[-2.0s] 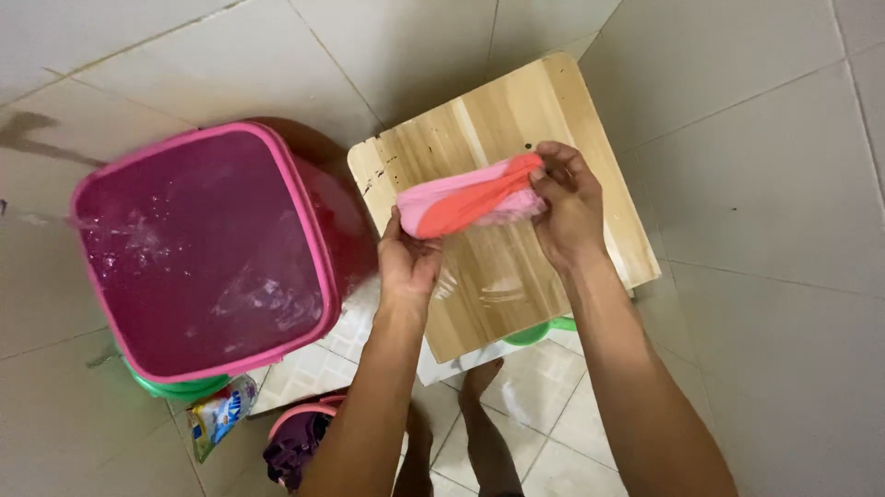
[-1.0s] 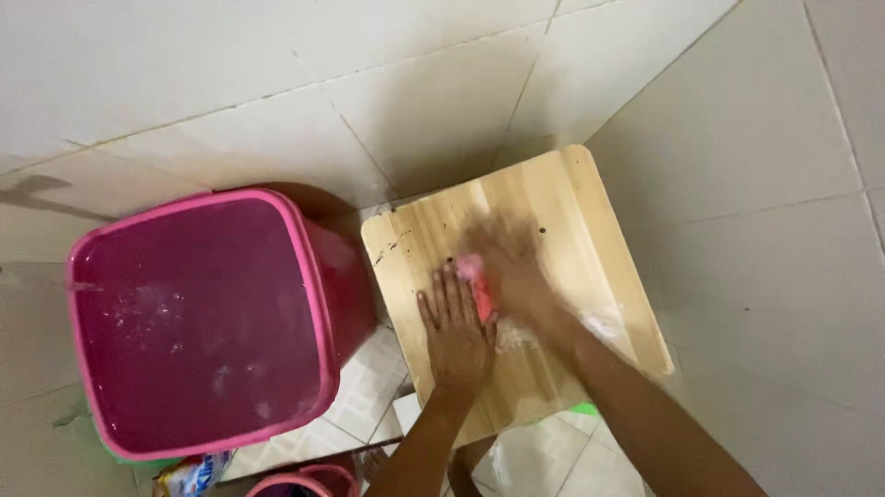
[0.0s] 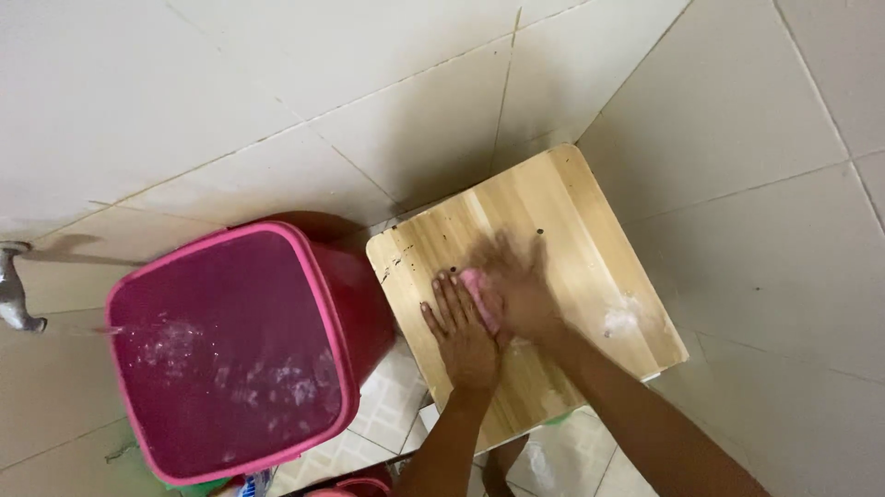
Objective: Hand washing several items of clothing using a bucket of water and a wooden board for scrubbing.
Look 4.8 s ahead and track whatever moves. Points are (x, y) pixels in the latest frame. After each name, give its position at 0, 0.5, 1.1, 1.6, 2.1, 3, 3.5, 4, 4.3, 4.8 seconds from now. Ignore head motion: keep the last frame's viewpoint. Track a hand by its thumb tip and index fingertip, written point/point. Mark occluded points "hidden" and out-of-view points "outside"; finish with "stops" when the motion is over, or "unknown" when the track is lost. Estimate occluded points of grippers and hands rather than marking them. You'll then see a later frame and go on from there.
pink and orange garment: (480, 297) (489, 312) (493, 296) (497, 284) (500, 325) (491, 297) (497, 328) (499, 271) (492, 330) (487, 288)
left hand: (513, 326)/(458, 278) (487, 315)/(452, 291) (506, 333)/(462, 284) (514, 318)/(461, 279) (499, 331)/(465, 283) (515, 326)/(456, 282) (516, 331)/(459, 288) (519, 325)/(462, 282) (490, 326)/(461, 287) (516, 324)/(461, 283)
right hand: (482, 284)/(474, 248) (450, 378)/(422, 346) (458, 293)/(457, 245) (499, 215)/(498, 166) (484, 403)/(450, 369) (467, 263)/(492, 203) (480, 378)/(463, 365) (511, 198)/(511, 167) (489, 361)/(469, 332) (466, 253)/(479, 201)

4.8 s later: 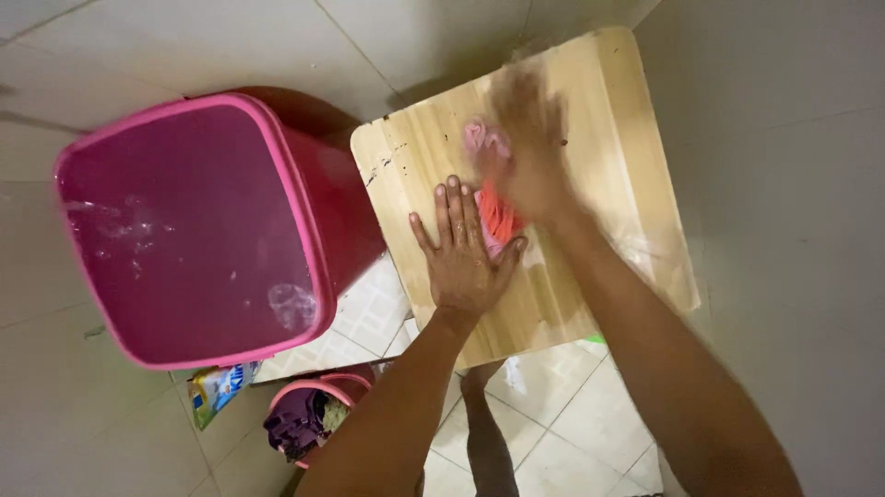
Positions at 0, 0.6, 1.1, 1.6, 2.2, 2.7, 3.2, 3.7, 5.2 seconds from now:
pink and orange garment: (492, 196) (497, 176) (474, 221) (475, 233) (504, 193) (521, 205) (496, 244) (465, 283) hidden
left hand: (521, 240)/(462, 188) (517, 240)/(456, 189) (507, 255)/(474, 204) (515, 275)/(493, 221) (516, 249)/(457, 199) (461, 220)/(463, 207) (459, 254)/(412, 214) (500, 271)/(428, 225) (482, 286)/(439, 223)
right hand: (473, 152)/(496, 84) (485, 136)/(519, 54) (471, 260)/(462, 200) (452, 290)/(426, 271) (523, 137)/(518, 84) (602, 199)/(592, 156) (526, 213)/(549, 131) (455, 343)/(410, 314) (461, 281)/(432, 259)

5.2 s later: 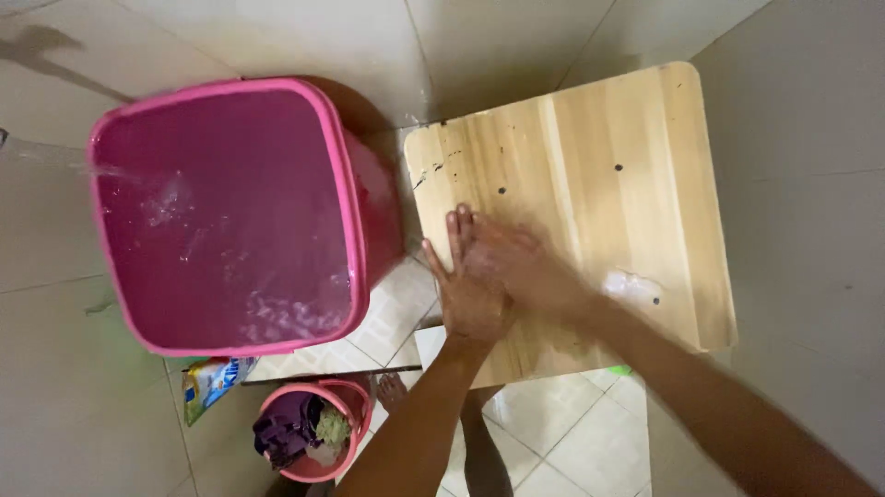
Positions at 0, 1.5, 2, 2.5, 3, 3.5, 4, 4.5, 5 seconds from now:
pink and orange garment: hidden (371, 358) (242, 258) (177, 319) (236, 270) (190, 377) (266, 297) (144, 438) (230, 452)
left hand: (515, 289)/(480, 220) (366, 337)/(378, 306) (266, 264)/(274, 245) (207, 288)/(180, 276) (238, 279)/(241, 253) (250, 306)/(275, 306) (225, 293)/(234, 257) (259, 361)/(255, 325) (249, 433)/(257, 418)
right hand: (494, 282)/(467, 257) (413, 367)/(417, 330) (280, 307)/(278, 235) (232, 309)/(223, 245) (298, 296)/(309, 282) (168, 421)/(165, 373) (265, 333)/(285, 292) (133, 439)/(158, 406) (338, 329)/(305, 304)

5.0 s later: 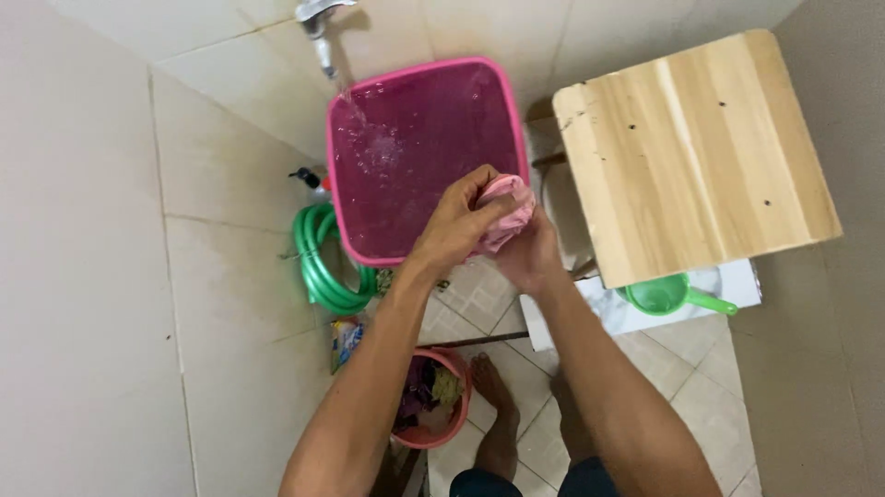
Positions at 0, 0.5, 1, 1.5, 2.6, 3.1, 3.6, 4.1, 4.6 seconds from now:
pink and orange garment: (506, 210) (550, 229) (568, 220) (565, 255) hidden (425, 417) stops
green leaf-patterned garment: (387, 280) (387, 280) (387, 280) (387, 280) (387, 280) (383, 265) (390, 380) (400, 228) (450, 209)
left hand: (518, 199)/(513, 201) (557, 225)/(573, 178) (596, 179)/(590, 212) (555, 215)/(568, 246) (392, 383)/(369, 365) (382, 356)/(362, 341) (404, 374)/(370, 349) (401, 246)/(388, 238) (436, 235)/(422, 223)
right hand: (528, 196)/(496, 188) (589, 201)/(552, 187) (554, 230)/(565, 209) (562, 271)/(559, 244) (423, 327)/(414, 309) (408, 290)/(407, 275) (422, 342)/(411, 339) (430, 222)/(436, 183) (498, 223)/(496, 217)

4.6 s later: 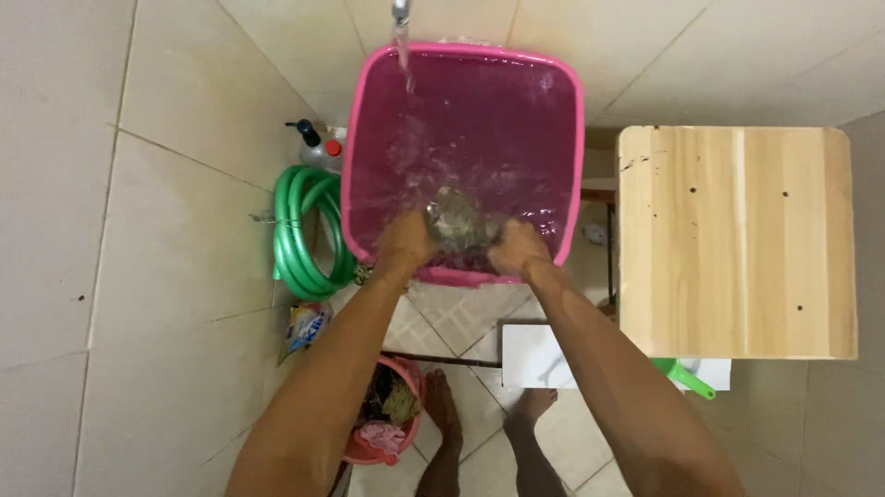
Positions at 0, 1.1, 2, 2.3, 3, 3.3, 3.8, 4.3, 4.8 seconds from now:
green leaf-patterned garment: (459, 225) (748, 245) (706, 259) (729, 235) (756, 235) (715, 264) (746, 249) (713, 285) (743, 247)
left hand: (433, 247)/(420, 230) (722, 278)/(655, 263) (691, 286)/(699, 244) (730, 285)/(706, 223) (734, 292)/(722, 224) (708, 301)/(693, 227) (736, 288)/(707, 223) (696, 285)/(694, 224) (732, 286)/(704, 220)
right hand: (503, 254)/(501, 246) (819, 221)/(845, 199) (699, 240)/(693, 216) (762, 190)/(774, 154) (770, 156)/(817, 131) (731, 281)/(737, 229) (787, 173)/(846, 157) (685, 320)/(667, 285) (727, 200)/(761, 156)

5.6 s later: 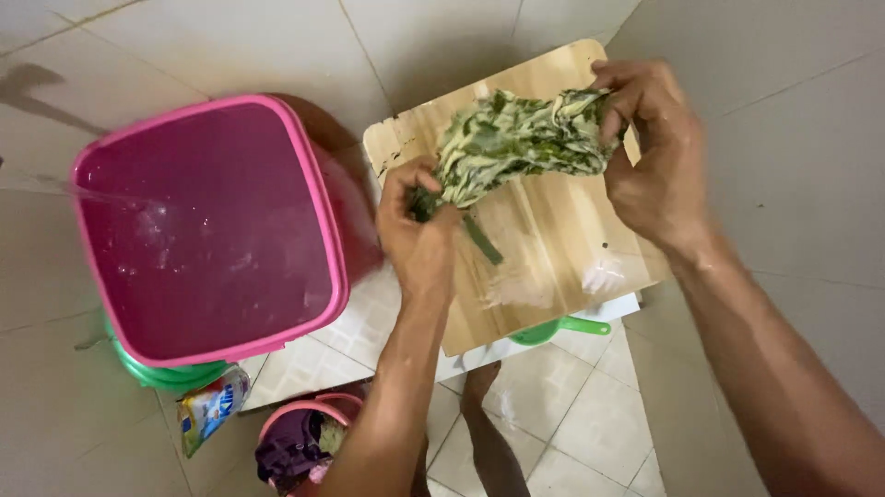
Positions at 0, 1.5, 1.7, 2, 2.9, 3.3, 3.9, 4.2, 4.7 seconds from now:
green leaf-patterned garment: (514, 141) (503, 203) (492, 222) (511, 183) (477, 191) (485, 205) (213, 272) (241, 242) (84, 320)
left hand: (462, 207)/(437, 180) (484, 261)/(464, 213) (470, 283)/(447, 237) (496, 236)/(457, 188) (507, 244)/(447, 179) (485, 266)/(468, 190) (270, 318)/(193, 264) (252, 278)/(194, 233) (1, 331)/(2, 325)
right hand: (614, 150)/(594, 128) (441, 276)/(427, 264) (451, 263)/(432, 251) (542, 23)/outside (489, 184)/(477, 139) (482, 222)/(509, 174) (195, 300)/(167, 246) (256, 278)/(259, 234) (129, 260)/(116, 245)

